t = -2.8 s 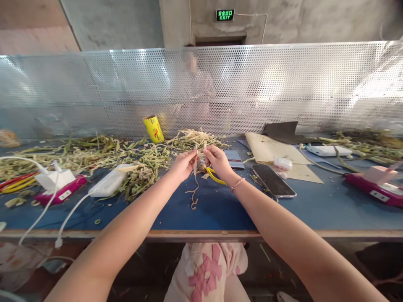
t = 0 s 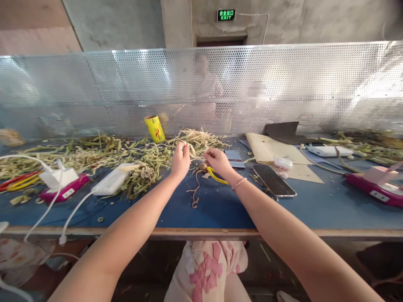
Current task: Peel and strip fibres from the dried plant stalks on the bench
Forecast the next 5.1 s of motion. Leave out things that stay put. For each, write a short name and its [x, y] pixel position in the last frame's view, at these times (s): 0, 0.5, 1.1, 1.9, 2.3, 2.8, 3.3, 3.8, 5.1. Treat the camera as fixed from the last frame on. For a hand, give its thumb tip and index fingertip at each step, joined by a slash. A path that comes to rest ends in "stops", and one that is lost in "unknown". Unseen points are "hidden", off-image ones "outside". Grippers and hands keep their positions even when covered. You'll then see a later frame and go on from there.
pale dried plant stalk piece: [193, 154] [194, 156] [200, 157] [201, 153] [200, 153] [198, 153] [199, 153] [199, 152] [204, 155]
left hand: [188, 146]/[188, 149] [189, 147]/[189, 151] [200, 153]/[201, 158] [200, 152]/[198, 157] [198, 152]/[199, 158] [197, 149]/[194, 157] [201, 148]/[196, 155] [199, 148]/[196, 155] [202, 156]/[205, 156]

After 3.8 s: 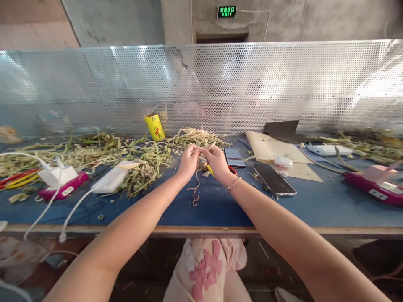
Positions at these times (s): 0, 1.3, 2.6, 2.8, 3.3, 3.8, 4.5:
pale dried plant stalk piece: [200, 150] [204, 154] [205, 157] [206, 158] [197, 156] stops
left hand: [200, 146]/[196, 153] [202, 154]/[206, 155] [207, 155]/[202, 159] [208, 157]/[204, 161] [196, 150]/[195, 151] [199, 152]/[200, 153] [199, 153]/[200, 153]
right hand: [202, 148]/[205, 154] [204, 146]/[211, 154] [206, 146]/[209, 149] [208, 145]/[209, 147] [203, 160]/[198, 147] [199, 159]/[198, 147] [201, 156]/[197, 155]

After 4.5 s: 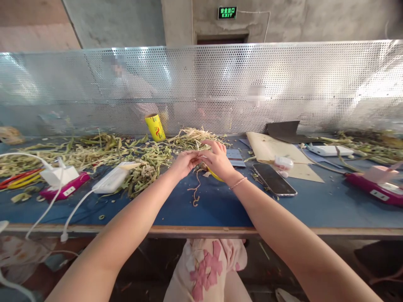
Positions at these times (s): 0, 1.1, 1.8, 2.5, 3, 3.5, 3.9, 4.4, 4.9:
right hand: [201, 156]/[197, 155] [204, 150]/[207, 153] [203, 153]/[201, 153] [202, 155]/[200, 155] [204, 149]/[203, 153] [201, 152]/[203, 156] [202, 154]/[205, 156] [204, 154]/[203, 152] [203, 154]/[203, 153]

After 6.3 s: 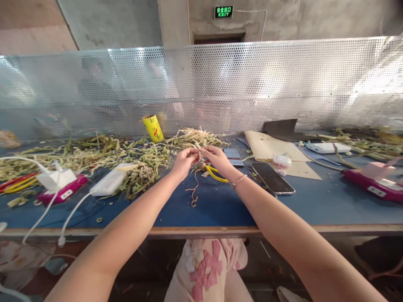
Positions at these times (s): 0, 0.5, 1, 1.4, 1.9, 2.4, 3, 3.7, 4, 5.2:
left hand: [200, 155]/[199, 152] [203, 156]/[200, 155] [197, 154]/[197, 155] [193, 150]/[191, 151] [202, 153]/[199, 153] [190, 143]/[186, 147] [189, 143]/[186, 147] [194, 152]/[194, 152] [200, 156]/[200, 157] [203, 158]/[202, 160]
right hand: [201, 151]/[200, 153] [204, 151]/[203, 156] [202, 152]/[200, 155] [203, 149]/[202, 153] [209, 143]/[210, 146] [204, 145]/[206, 148] [207, 142]/[211, 146] stops

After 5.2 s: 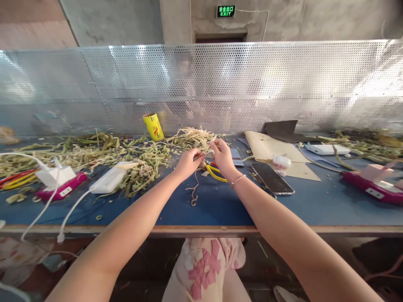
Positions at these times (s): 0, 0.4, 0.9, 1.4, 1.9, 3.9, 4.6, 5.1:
right hand: [209, 144]/[211, 147] [209, 146]/[209, 154] [204, 155]/[208, 162] [203, 155]/[203, 161] [203, 155]/[202, 160] [200, 149]/[203, 154] [206, 145]/[210, 149] [203, 146]/[207, 150]

